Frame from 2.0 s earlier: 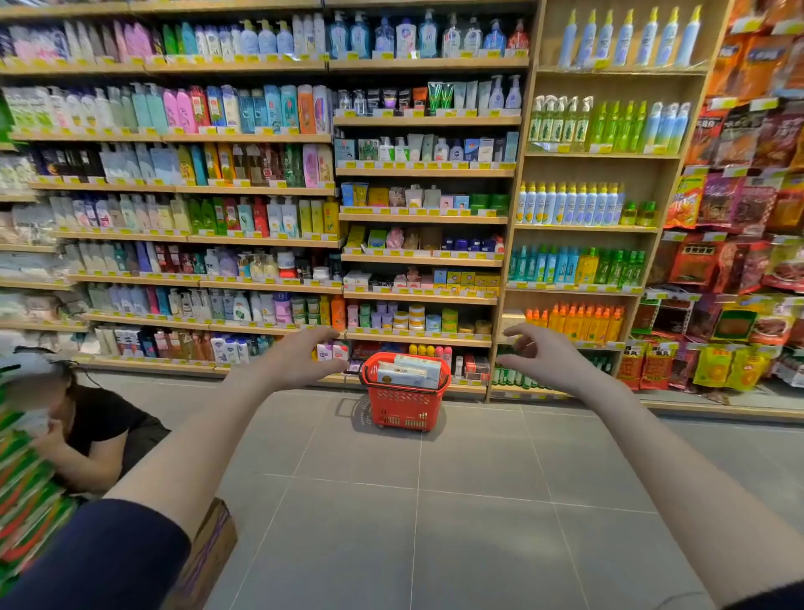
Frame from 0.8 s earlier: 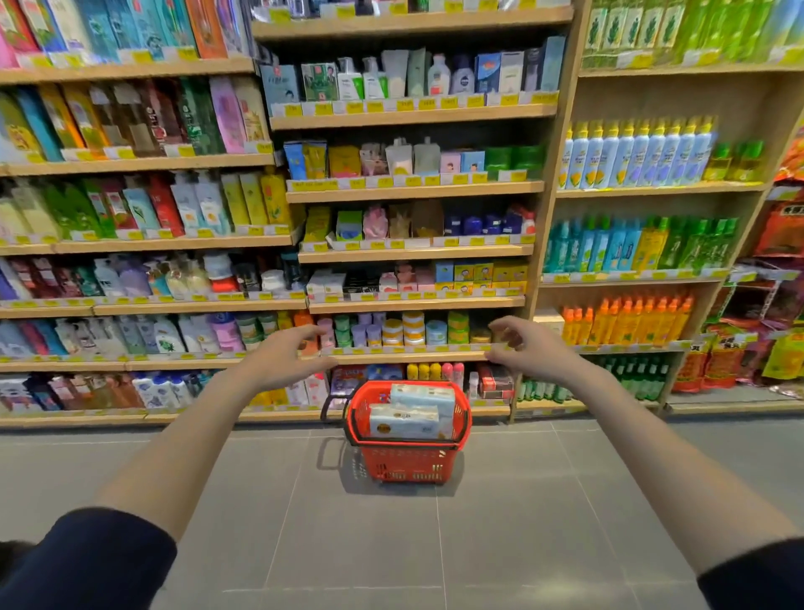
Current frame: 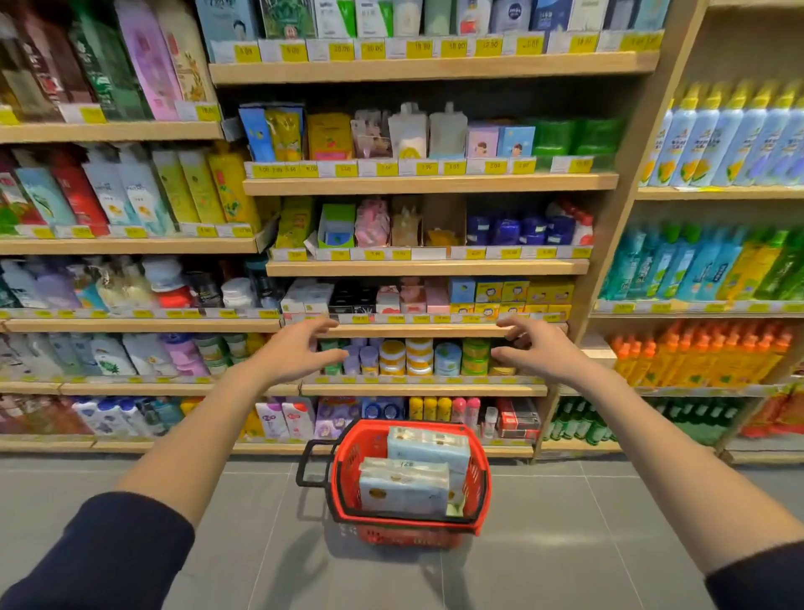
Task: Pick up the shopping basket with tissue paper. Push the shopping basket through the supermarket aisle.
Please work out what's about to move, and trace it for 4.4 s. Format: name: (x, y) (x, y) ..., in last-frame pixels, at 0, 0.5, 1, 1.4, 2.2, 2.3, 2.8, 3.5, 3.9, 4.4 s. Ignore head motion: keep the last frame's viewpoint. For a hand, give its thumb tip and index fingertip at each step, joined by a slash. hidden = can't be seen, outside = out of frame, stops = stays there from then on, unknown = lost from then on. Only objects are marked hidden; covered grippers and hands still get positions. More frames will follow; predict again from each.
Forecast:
red shopping basket: (408, 482) (408, 482) (408, 482) (408, 482) (408, 491) (409, 490) (397, 468) (295, 406) (177, 400) (56, 388)
light blue tissue pack: (403, 488) (403, 488) (403, 488) (403, 488) (404, 486) (404, 485) (391, 448) (279, 395) (156, 422) (46, 404)
light blue tissue pack: (428, 450) (428, 450) (428, 450) (428, 450) (429, 447) (429, 446) (414, 415) (299, 338) (172, 333) (51, 326)
left hand: (348, 350)/(338, 320) (355, 326)/(352, 311) (365, 377)/(362, 368) (361, 431)/(357, 423) (350, 464)/(344, 440) (350, 462)/(346, 439) (330, 438)/(326, 415) (172, 406)/(143, 392) outside outside
right hand: (491, 349)/(494, 323) (458, 326)/(466, 313) (460, 382)/(467, 372) (471, 436)/(479, 424) (471, 471)/(477, 453) (471, 469)/(477, 452) (466, 434)/(469, 423) (374, 339)/(371, 323) (269, 314)/(262, 296) (139, 293)/(129, 281)

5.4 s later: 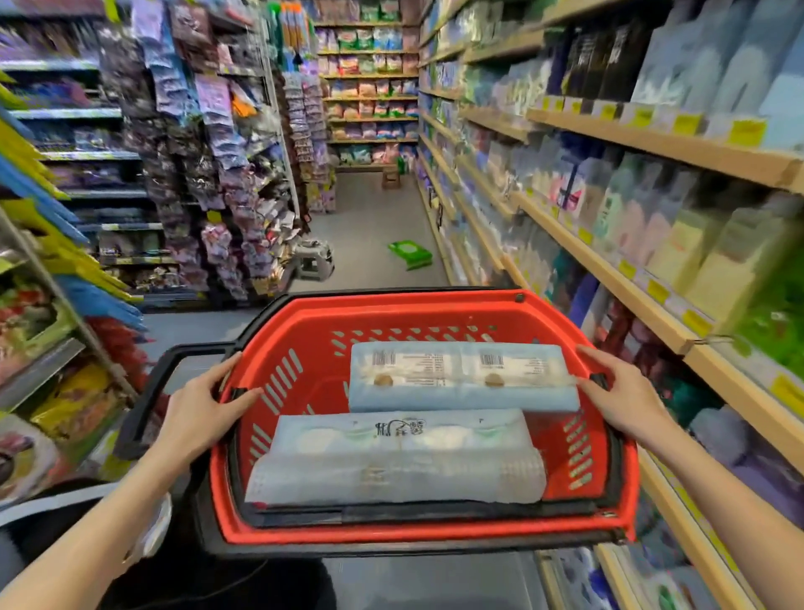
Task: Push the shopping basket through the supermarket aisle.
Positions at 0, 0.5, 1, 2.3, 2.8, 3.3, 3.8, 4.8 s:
red shopping basket: (421, 421) (388, 300) (337, 244) (345, 193) (375, 196) (399, 205) (407, 221) (426, 282)
light blue tissue pack: (397, 459) (377, 299) (326, 236) (330, 180) (359, 181) (387, 184) (403, 196) (428, 259)
light blue tissue pack: (461, 377) (411, 246) (351, 197) (349, 161) (379, 169) (407, 174) (421, 191) (442, 258)
left hand: (264, 393)/(244, 353) (296, 265)/(277, 248) (267, 211)/(251, 200) (305, 160)/(302, 154) (349, 162)/(351, 156) (384, 169)/(389, 166) (407, 182)/(415, 181) (427, 248)/(433, 241)
right hand: (576, 381)/(574, 347) (478, 255)/(477, 241) (405, 207)/(406, 196) (381, 172)/(386, 170) (399, 180)/(406, 180) (410, 188)/(418, 190) (413, 205)/(421, 207) (437, 273)/(443, 276)

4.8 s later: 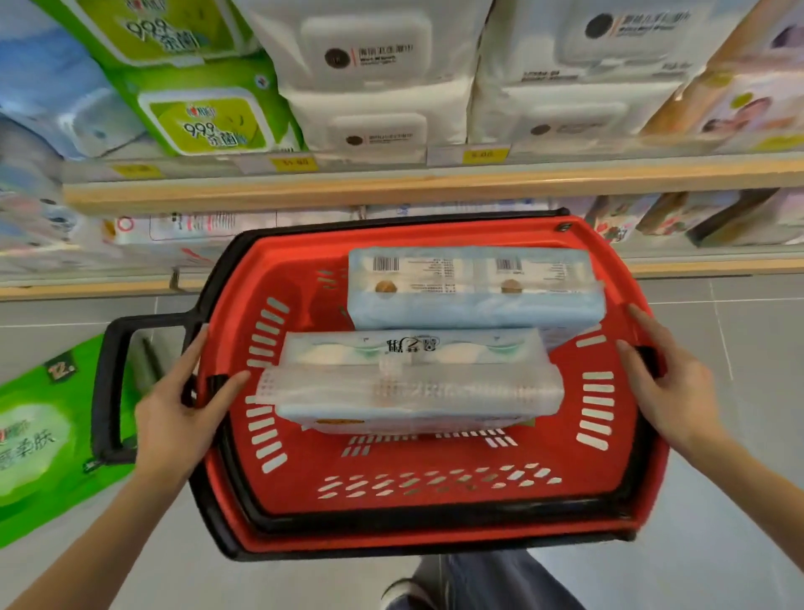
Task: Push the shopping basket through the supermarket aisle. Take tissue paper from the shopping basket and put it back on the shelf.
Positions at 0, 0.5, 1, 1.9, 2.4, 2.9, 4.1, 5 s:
left hand: (246, 375)/(209, 326) (246, 382)/(205, 329) (307, 461)/(265, 339) (288, 469)/(266, 312) unknown
right hand: (616, 342)/(626, 306) (613, 352)/(631, 309) (538, 461)/(546, 343) (533, 425)/(538, 297) unknown

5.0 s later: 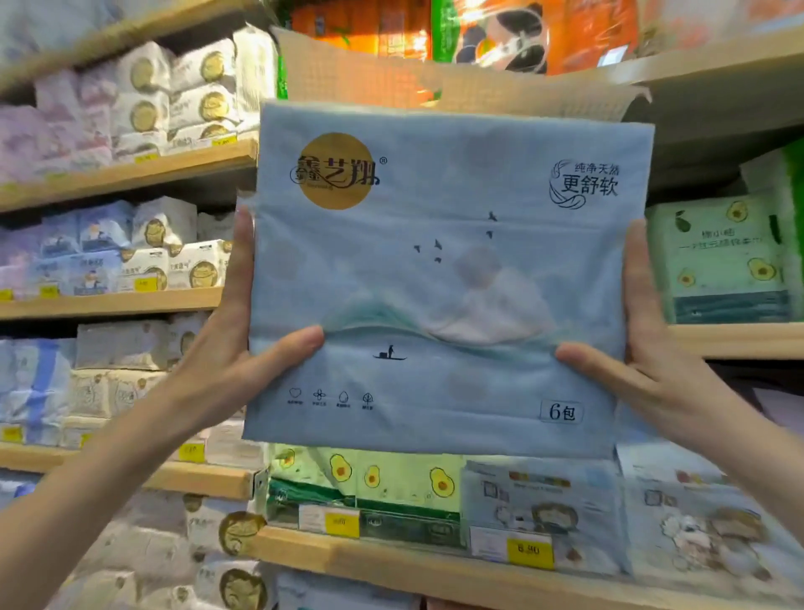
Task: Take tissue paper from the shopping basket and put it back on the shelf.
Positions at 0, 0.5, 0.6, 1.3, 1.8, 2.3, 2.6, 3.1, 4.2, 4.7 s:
light blue tissue pack: (446, 279) (334, 189) (330, 189) (349, 257) (362, 262) (373, 267) (376, 270) (376, 272) (370, 282) (370, 282)
left hand: (328, 334)/(241, 203) (304, 233)/(247, 146) (306, 231)/(247, 151) (326, 287)/(299, 211) (335, 302)/(316, 215) (343, 301)/(323, 228) (348, 303)/(329, 239) (347, 300)/(328, 238) (343, 285)/(335, 253) (341, 359)/(338, 326)

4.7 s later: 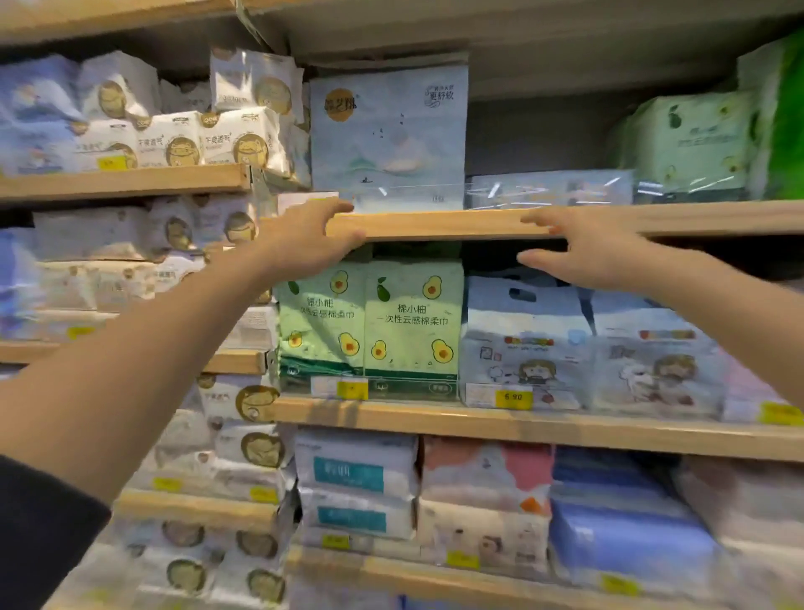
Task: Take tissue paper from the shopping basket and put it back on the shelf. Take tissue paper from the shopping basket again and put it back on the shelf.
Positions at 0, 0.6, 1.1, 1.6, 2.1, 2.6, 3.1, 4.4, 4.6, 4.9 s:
left hand: (365, 228)/(354, 200) (339, 577)/(337, 507) outside outside outside outside outside outside outside outside
right hand: (516, 251)/(517, 214) outside/(634, 550) outside outside outside outside outside outside outside outside

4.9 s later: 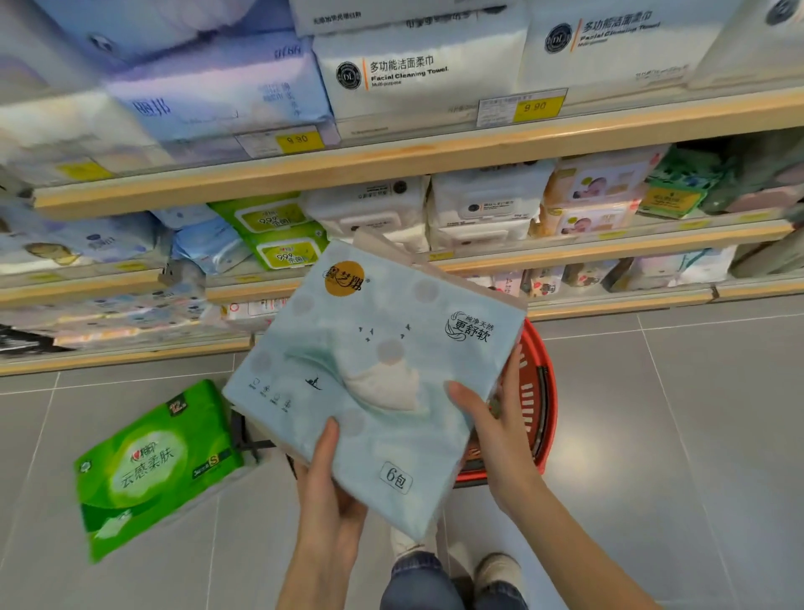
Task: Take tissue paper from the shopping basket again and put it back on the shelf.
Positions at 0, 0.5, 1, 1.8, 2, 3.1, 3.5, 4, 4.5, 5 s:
light blue tissue pack: (377, 381) (403, 362) (430, 304) hidden hidden hidden hidden hidden hidden hidden
left hand: (342, 420)/(342, 409) (287, 402)/(216, 366) (233, 304)/(148, 146) unknown
right hand: (447, 392)/(509, 335) (459, 346)/(527, 255) (604, 236)/(632, 69) unknown

